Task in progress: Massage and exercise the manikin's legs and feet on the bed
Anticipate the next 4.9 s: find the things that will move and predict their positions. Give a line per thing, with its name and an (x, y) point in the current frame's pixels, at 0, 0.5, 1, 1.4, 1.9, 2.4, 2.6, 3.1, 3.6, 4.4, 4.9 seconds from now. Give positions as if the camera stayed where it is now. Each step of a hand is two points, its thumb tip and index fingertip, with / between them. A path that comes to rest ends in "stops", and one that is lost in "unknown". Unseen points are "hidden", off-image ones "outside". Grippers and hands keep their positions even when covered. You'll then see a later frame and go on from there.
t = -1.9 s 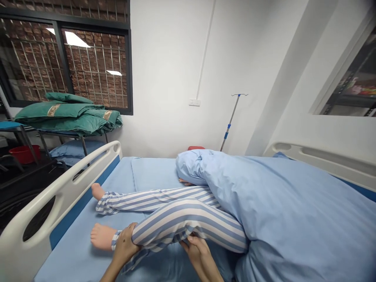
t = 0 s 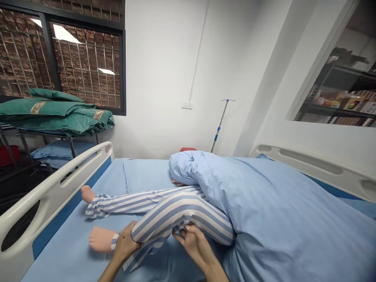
manikin's left leg in striped pajamas: (175, 211) (172, 216) (159, 230) (154, 236) (170, 221) (167, 224) (164, 229) (154, 240) (150, 244) (149, 249) (149, 249)
left hand: (134, 241)/(139, 225) (129, 243)/(136, 230) (92, 238)/(109, 218) (84, 244)/(106, 221) (117, 245)/(125, 225) (118, 248)/(126, 229) (104, 244)/(116, 225) (81, 247)/(99, 231) (84, 251)/(100, 237) (89, 259)/(101, 238) (89, 256)/(101, 238)
right hand: (188, 228)/(187, 226) (185, 231)/(182, 227) (171, 248)/(171, 245) (134, 232)/(127, 232) (185, 237)/(182, 234) (184, 240)/(183, 239) (179, 246)/(180, 248) (167, 255)/(168, 255) unknown

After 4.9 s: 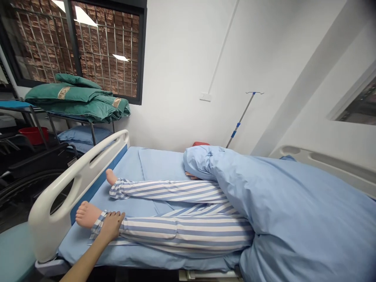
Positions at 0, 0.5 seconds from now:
right hand: (109, 216)/(109, 226) (86, 207)/(88, 211)

